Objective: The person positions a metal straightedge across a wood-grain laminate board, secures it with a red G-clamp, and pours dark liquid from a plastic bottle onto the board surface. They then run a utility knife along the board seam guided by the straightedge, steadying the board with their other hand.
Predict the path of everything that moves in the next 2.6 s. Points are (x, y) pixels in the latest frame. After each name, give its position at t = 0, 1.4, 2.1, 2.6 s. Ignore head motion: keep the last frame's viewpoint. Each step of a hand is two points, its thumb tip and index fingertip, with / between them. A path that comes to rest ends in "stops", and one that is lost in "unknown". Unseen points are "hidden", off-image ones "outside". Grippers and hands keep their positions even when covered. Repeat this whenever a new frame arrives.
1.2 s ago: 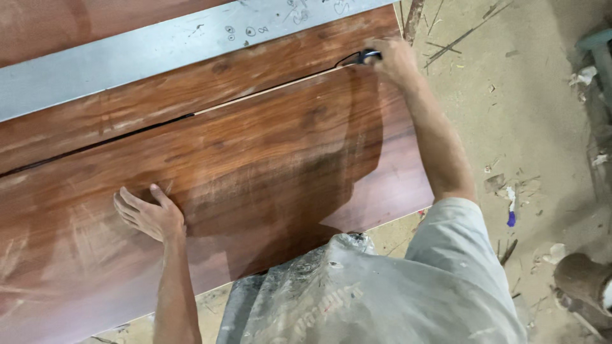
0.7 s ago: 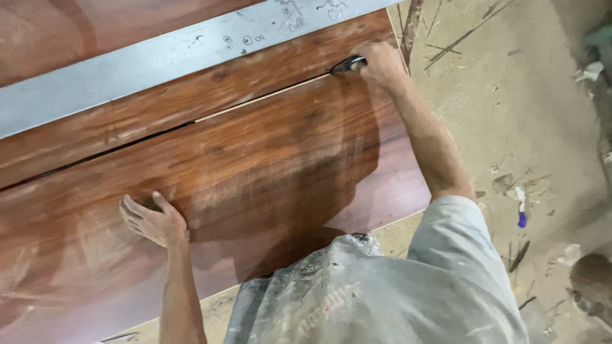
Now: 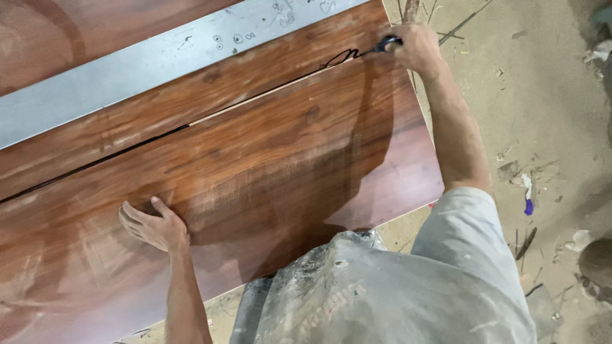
dark-handled utility knife: (386, 44) (416, 30) (401, 29) (260, 78)
left hand: (155, 196)/(122, 202) (157, 194)/(123, 198) (153, 192)/(120, 195) (159, 185)/(128, 191)
right hand: (385, 43)/(380, 32) (419, 30)/(414, 20) (399, 32)/(395, 23) (265, 78)/(259, 67)

